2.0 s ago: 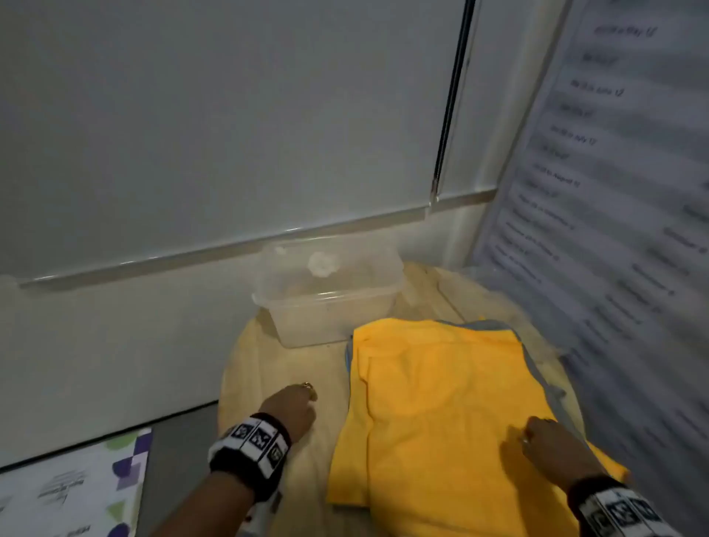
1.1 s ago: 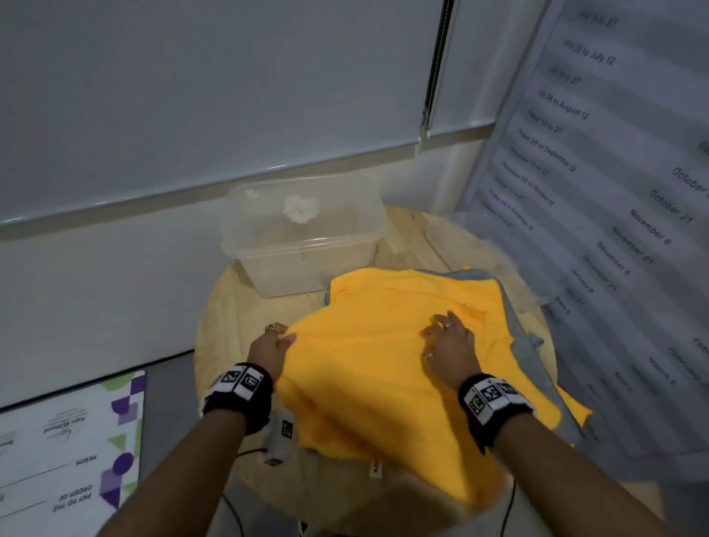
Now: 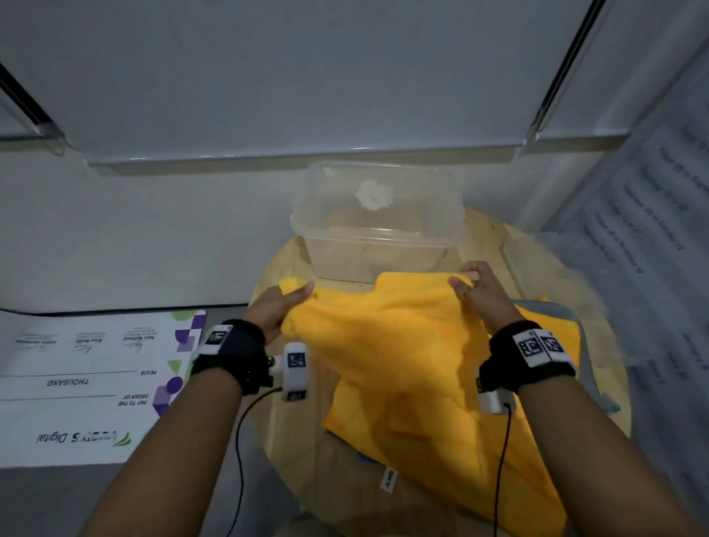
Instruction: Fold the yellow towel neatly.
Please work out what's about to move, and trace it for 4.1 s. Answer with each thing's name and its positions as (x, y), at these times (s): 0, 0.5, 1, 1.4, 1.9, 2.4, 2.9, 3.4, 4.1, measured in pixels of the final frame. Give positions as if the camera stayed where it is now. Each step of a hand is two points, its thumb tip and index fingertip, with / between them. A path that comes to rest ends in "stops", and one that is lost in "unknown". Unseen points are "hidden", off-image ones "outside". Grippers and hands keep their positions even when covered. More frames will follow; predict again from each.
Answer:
yellow towel: (388, 332) (359, 325) (310, 248) (332, 334) stops
left hand: (312, 284)/(314, 297) (263, 275)/(268, 251) (204, 223)/(208, 204) (267, 341)/(262, 328) (246, 353)/(244, 335) (276, 312)/(265, 306) (271, 302)/(267, 286) (274, 309)/(278, 289) (266, 347)/(254, 328)
right hand: (451, 275)/(458, 270) (446, 295)/(454, 275) (403, 287)/(417, 268) (396, 381)/(412, 365) (401, 371)/(421, 382) (408, 344)/(414, 339) (420, 326)/(418, 312) (417, 333)/(423, 307) (386, 394)/(419, 404)

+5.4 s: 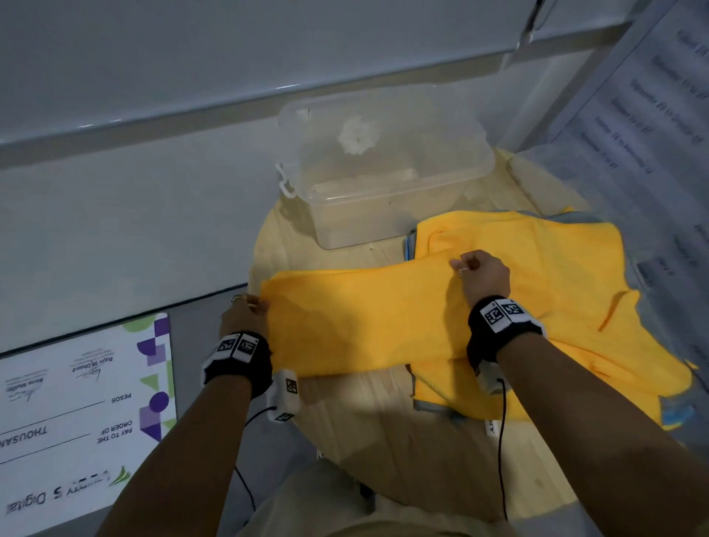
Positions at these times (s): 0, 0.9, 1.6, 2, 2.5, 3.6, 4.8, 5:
yellow towel: (366, 318) (363, 316) (327, 308) (325, 314) (325, 308) (309, 287) (288, 297) (291, 298)
left hand: (264, 301)/(258, 305) (339, 338)/(336, 300) (352, 323)/(340, 286) (259, 288)/(254, 280) (282, 275)/(269, 273) (333, 286)/(348, 299) (325, 326)/(310, 295) (307, 320)/(290, 296)
right hand: (460, 261)/(461, 260) (447, 305)/(455, 302) (366, 343)/(359, 326) (351, 358)/(353, 336) (355, 361)/(356, 342) (340, 328)/(354, 321) (325, 317)/(322, 285) (320, 301)/(319, 278)

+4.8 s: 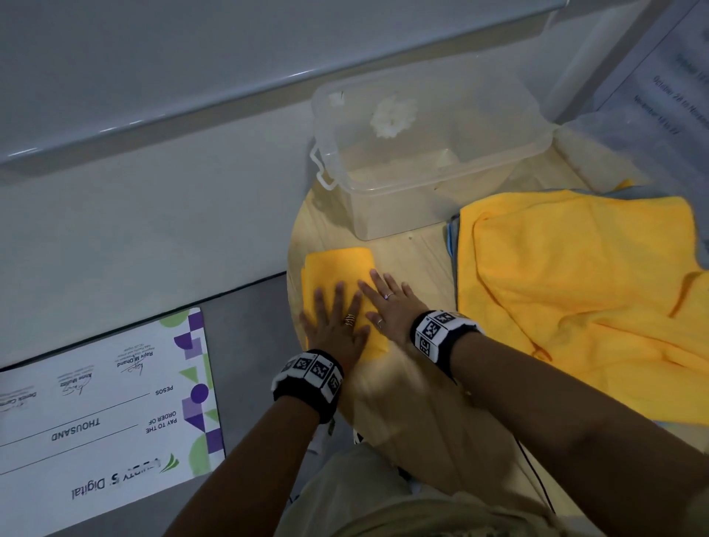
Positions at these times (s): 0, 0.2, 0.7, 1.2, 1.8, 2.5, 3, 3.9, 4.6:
yellow towel: (341, 297) (342, 297) (342, 289) (330, 271) stops
yellow towel: (587, 290) (587, 290) (587, 290) (594, 294) (551, 281) (535, 286) (500, 278) (461, 261) (440, 267)
left hand: (371, 322)/(352, 289) (351, 315)/(331, 292) (358, 315)/(324, 282) (523, 295)/(492, 303) (442, 254)/(433, 253) (471, 288)/(472, 293) (407, 267)/(383, 241) (308, 244)/(302, 224) (289, 243)/(302, 257)
right hand: (368, 311)/(363, 278) (363, 295)/(360, 272) (387, 291)/(378, 270) (592, 321)/(626, 315) (558, 236)/(562, 212) (569, 206)/(558, 218) (590, 176)/(590, 200) (622, 152)/(610, 161) (573, 207)/(568, 198)

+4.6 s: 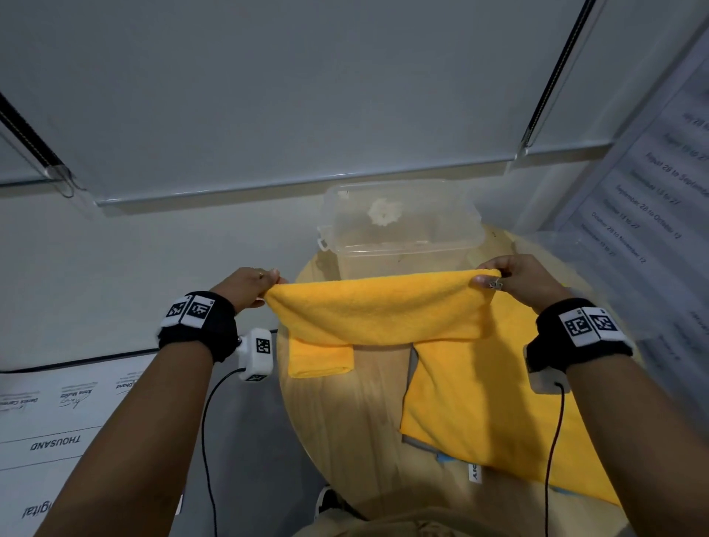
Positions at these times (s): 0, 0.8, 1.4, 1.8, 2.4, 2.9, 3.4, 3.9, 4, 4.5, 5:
yellow towel: (382, 308) (407, 244) (401, 372) (394, 373) (396, 369) (397, 370) (398, 369) (384, 357) (379, 358) (382, 367) (378, 364)
left hand: (280, 271)/(288, 284) (294, 236)/(297, 231) (307, 391)/(307, 375) (311, 404)/(322, 377) (312, 391)/(303, 359) (373, 421)/(361, 385) (440, 394)/(444, 370) (405, 327)/(406, 338) (412, 347)/(393, 336) (379, 335)/(390, 323) (375, 332)/(385, 323)
right hand: (474, 278)/(473, 273) (525, 249)/(526, 247) (490, 415)/(503, 406) (456, 339)/(469, 337) (467, 333)/(490, 325) (440, 389)/(468, 332) (476, 399)/(507, 401) (405, 401)/(409, 389) (400, 404)/(398, 388) (397, 409)/(388, 389) (383, 411)/(376, 395)

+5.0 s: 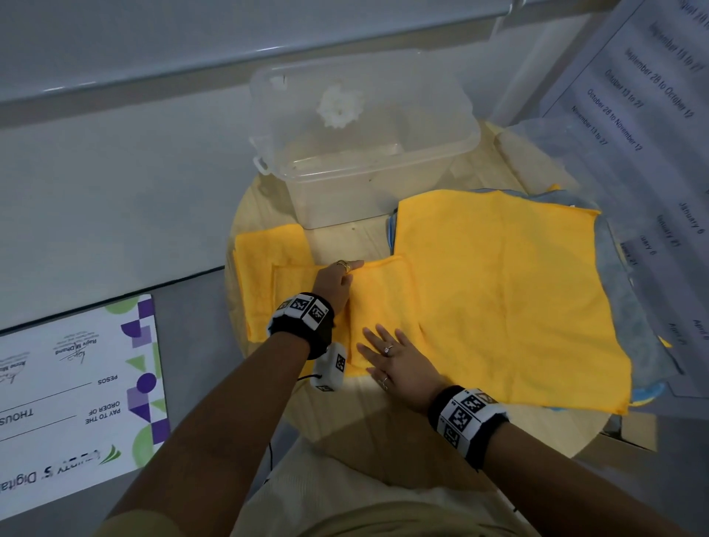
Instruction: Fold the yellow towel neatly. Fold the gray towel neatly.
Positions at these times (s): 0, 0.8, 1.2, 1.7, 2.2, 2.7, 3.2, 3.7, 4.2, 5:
yellow towel: (357, 313) (335, 311) (304, 311) (303, 319) (301, 329) (261, 262) (265, 279) (264, 275) (266, 281) (292, 309)
left hand: (347, 273)/(358, 258) (372, 314)/(369, 295) (309, 292)/(302, 296) (289, 279)/(276, 272) (299, 289)/(273, 282) (245, 213)/(221, 201) (266, 290)/(258, 255) (269, 286)/(248, 241) (282, 326)/(252, 283) (471, 249)/(477, 233)
right hand: (370, 368)/(357, 343) (382, 329)/(397, 324) (297, 356)/(299, 341) (307, 365)/(301, 341) (318, 340)/(339, 325) (298, 274)/(319, 237) (292, 308)/(305, 270) (294, 298)/(314, 271) (293, 309)/(307, 269) (491, 324)/(513, 319)

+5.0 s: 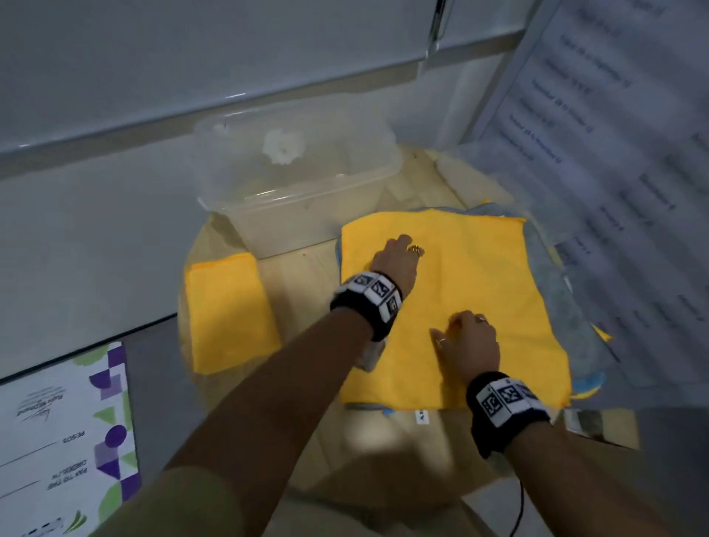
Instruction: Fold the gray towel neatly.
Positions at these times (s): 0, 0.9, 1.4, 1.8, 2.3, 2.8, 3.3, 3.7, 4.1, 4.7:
yellow towel: (449, 308) (441, 306) (354, 163) (315, 122) (280, 221) (281, 236) (274, 242) (286, 201) (332, 352) (350, 364)
left hand: (405, 262)/(412, 248) (451, 179)/(459, 179) outside outside (36, 70)/(28, 47) (85, 182)/(71, 152) (94, 191)/(80, 192) (86, 230)/(107, 250) (243, 457)/(221, 434) (270, 444)/(240, 443)
right hand: (433, 331)/(454, 325) (449, 330)/(474, 325) (414, 229)/(386, 258) (357, 199)/(328, 203) (389, 230)/(375, 171) (405, 191)/(407, 162) (395, 191)/(397, 188) (443, 189)/(441, 193) (430, 343)/(441, 336) (451, 336)/(463, 348)

